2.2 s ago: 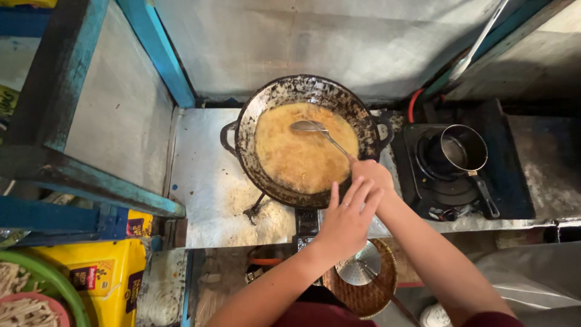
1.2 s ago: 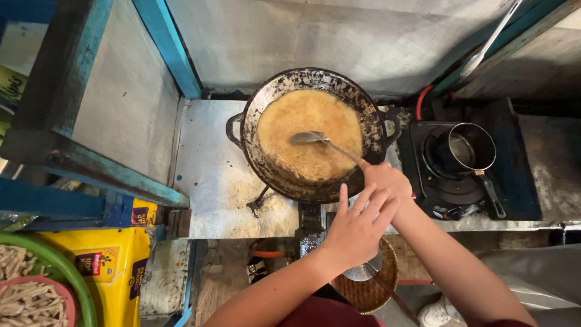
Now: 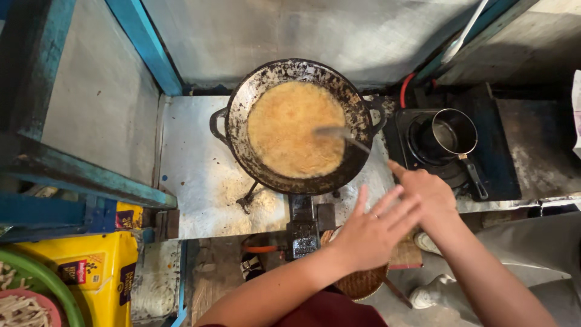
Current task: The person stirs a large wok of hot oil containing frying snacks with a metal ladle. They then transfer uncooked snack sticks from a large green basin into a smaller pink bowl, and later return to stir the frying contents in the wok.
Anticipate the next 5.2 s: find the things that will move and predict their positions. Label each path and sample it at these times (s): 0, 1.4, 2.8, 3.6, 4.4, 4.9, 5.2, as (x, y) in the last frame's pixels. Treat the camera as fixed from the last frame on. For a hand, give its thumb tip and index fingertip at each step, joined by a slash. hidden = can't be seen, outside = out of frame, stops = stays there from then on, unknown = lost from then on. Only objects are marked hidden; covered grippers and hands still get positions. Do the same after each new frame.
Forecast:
metal mesh ladle with red handle: (334, 133) (332, 111) (318, 138) (295, 84) (308, 129) (322, 143) (315, 150)
left hand: (393, 235)/(421, 206) (365, 205)/(388, 177) (376, 208)/(399, 181) (359, 204)/(373, 193) (388, 210)/(402, 202) (393, 212)/(419, 195) (382, 209)/(404, 182)
right hand: (406, 192)/(393, 161) (369, 172)/(370, 151) (378, 215)/(379, 205) (359, 147)/(348, 125) (366, 195)/(356, 171) (403, 209)/(393, 191) (388, 193)/(381, 176)

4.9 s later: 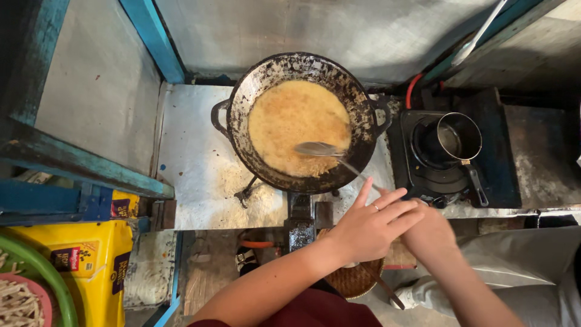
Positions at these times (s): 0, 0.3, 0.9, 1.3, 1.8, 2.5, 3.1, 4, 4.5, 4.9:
metal mesh ladle with red handle: (321, 150) (315, 157) (326, 171) (331, 123) (336, 124) (334, 140) (343, 163) (344, 155) (309, 140) (321, 106)
left hand: (392, 228)/(419, 213) (380, 224)/(404, 198) (418, 279)/(422, 214) (384, 243)/(410, 198) (366, 233)/(388, 192) (389, 240)/(406, 195) (413, 282)/(423, 217) (405, 261)/(421, 205) (379, 224)/(386, 184) (373, 230)/(382, 184)
right hand: (400, 222)/(391, 204) (386, 206)/(380, 187) (397, 223)/(391, 192) (385, 200)/(386, 168) (375, 193)/(379, 167) (397, 191)/(386, 164) (408, 211)/(399, 184) (413, 202)/(398, 173) (369, 190)/(364, 159) (382, 171)/(372, 143)

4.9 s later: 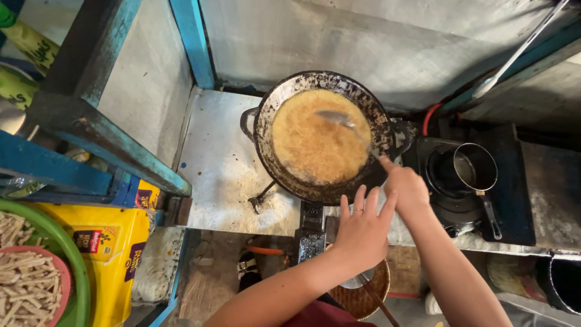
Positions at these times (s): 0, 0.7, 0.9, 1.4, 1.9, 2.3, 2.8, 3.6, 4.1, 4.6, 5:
metal mesh ladle with red handle: (337, 118) (315, 114) (325, 137) (312, 134) (320, 153) (341, 153) (356, 139) (307, 157) (290, 149) (334, 133) (356, 122)
left hand: (381, 237)/(391, 192) (375, 235)/(378, 194) (390, 240)/(403, 213) (397, 246)/(410, 225) (400, 252)/(412, 230) (394, 252)/(410, 228) (393, 253)/(407, 231) (413, 265)/(426, 246) (410, 269)/(425, 250) (411, 260)/(427, 247) (401, 257)/(419, 247)
right hand: (393, 183)/(384, 155) (372, 169)/(363, 146) (392, 194)/(378, 163) (386, 182)/(371, 160) (386, 211)/(373, 175) (409, 200)/(392, 176) (415, 179)/(403, 165) (374, 213)/(361, 184) (363, 204)/(345, 179) (391, 210)/(383, 176) (396, 198)/(392, 176)

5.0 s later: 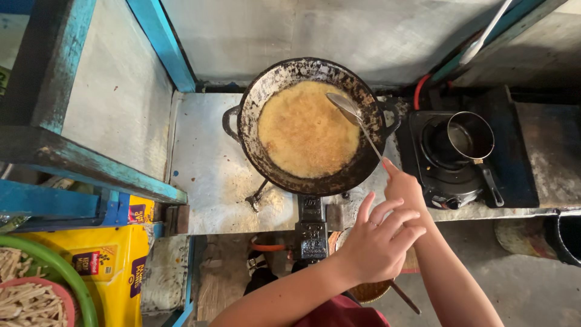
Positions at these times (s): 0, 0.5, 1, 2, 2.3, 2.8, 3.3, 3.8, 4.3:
metal mesh ladle with red handle: (346, 108) (354, 107) (312, 91) (356, 148) (395, 214) (363, 278) (215, 289) stops
left hand: (403, 241)/(419, 229) (396, 236)/(411, 222) (372, 232)/(385, 211) (369, 295)/(383, 271) (372, 308)/(387, 288) outside/(352, 318) (286, 314)/(289, 287) outside outside
right hand: (393, 182)/(387, 160) (392, 198)/(392, 168) (357, 194)/(361, 164) (383, 246)/(382, 230) (385, 304)/(389, 284) (354, 311)/(356, 316) (353, 285)/(359, 274) (188, 313)/(186, 296) (66, 325)/(45, 319)

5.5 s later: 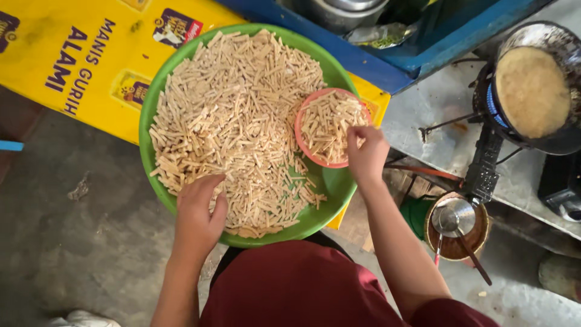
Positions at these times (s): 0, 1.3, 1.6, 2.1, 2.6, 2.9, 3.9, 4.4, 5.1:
left hand: (222, 196)/(222, 176) (258, 196)/(258, 168) (254, 192)/(263, 173) (251, 191)/(254, 183) (245, 199)/(244, 187) (246, 196)/(242, 179) (245, 198)/(244, 183) stops
right hand: (347, 133)/(351, 131) (335, 141)/(336, 139) (347, 122)/(342, 115) (276, 189)/(277, 186) (262, 189)/(259, 185) (314, 165)/(317, 162) (330, 128)/(345, 105) (307, 141)/(308, 114) (315, 141)/(316, 108)

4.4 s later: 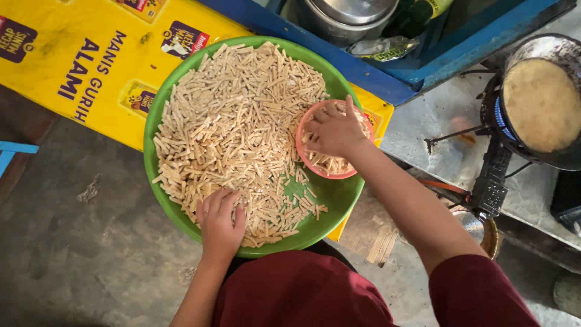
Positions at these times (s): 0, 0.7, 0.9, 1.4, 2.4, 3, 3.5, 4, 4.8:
small bunch of uncooked snack sticks: hidden hidden hidden hidden (297, 199) (285, 201) (353, 125) (354, 132) hidden
left hand: (241, 207)/(238, 193) (241, 207)/(239, 193) (240, 207)/(239, 194) (240, 208)/(239, 195) (237, 208)/(234, 207) (284, 212)/(278, 209) (212, 199)/(206, 197) (216, 196)/(211, 192) (299, 202)/(283, 173)
right hand: (306, 149)/(308, 122) (315, 149)/(316, 116) (315, 146)/(319, 112) (270, 201)/(274, 199) (297, 193)/(289, 188) (290, 196)/(283, 197) (354, 134)/(352, 122) (354, 140)/(348, 123) (300, 193)/(296, 191)

